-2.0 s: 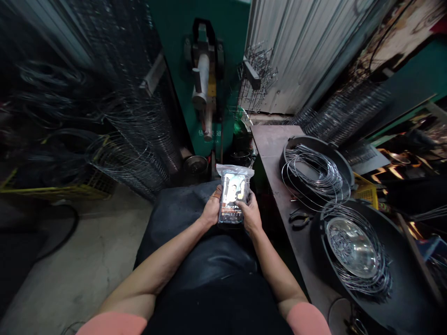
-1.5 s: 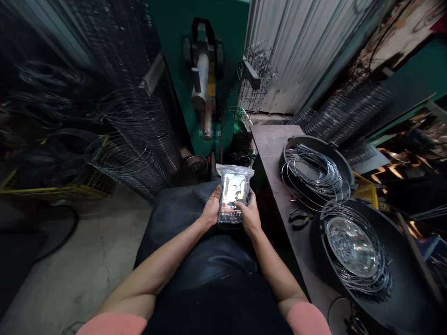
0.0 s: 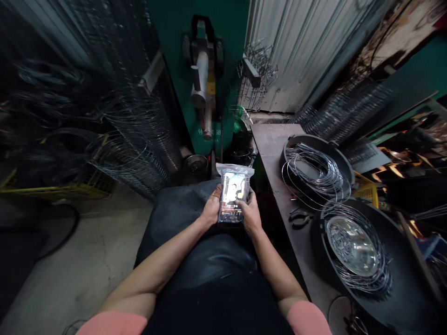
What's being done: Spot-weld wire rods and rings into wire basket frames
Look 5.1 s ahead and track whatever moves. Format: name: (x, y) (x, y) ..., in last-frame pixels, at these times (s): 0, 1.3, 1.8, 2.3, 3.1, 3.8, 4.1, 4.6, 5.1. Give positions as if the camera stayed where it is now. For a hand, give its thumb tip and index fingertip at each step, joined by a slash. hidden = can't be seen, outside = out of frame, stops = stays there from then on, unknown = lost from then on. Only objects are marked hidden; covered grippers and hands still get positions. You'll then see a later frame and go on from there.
right hand: (237, 200)/(245, 185) (238, 199)/(245, 183) (239, 199)/(244, 182) (240, 197)/(244, 182) (239, 212)/(246, 189) (240, 212)/(245, 191) (240, 213)/(245, 191) (240, 213)/(245, 191) (239, 205)/(249, 184)

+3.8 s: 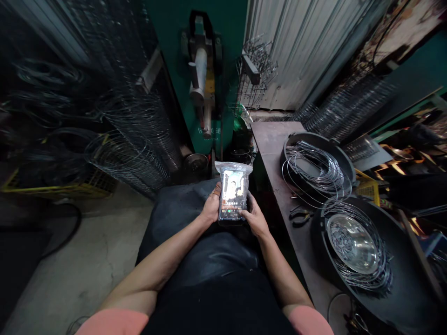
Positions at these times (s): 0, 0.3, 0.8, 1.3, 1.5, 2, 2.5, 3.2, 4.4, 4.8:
right hand: (240, 211)/(245, 189) (240, 211)/(245, 189) (240, 212)/(245, 189) (239, 203)/(249, 183) (236, 202)/(248, 180) (237, 202)/(247, 181) (235, 202)/(247, 181) (238, 197)/(247, 181) (236, 202)/(248, 181) (237, 202)/(248, 181)

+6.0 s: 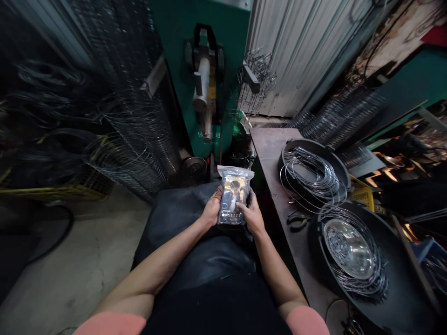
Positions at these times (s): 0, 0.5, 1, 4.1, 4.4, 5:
smartphone in a clear plastic bag: (233, 196) (233, 198) (236, 192) (277, 142) stops
bunch of wire rings: hidden hidden hidden (308, 179) (308, 177) (239, 188)
left hand: (222, 187)/(230, 189) (224, 187)/(232, 191) (224, 177)/(232, 181) (176, 185)/(183, 180) (179, 188)/(185, 183) (253, 162)/(254, 160)
right hand: (237, 202)/(247, 185) (252, 173)/(245, 174) (252, 161)/(249, 167) (317, 179)/(317, 180) (318, 180)/(313, 179) (247, 183)/(242, 183)

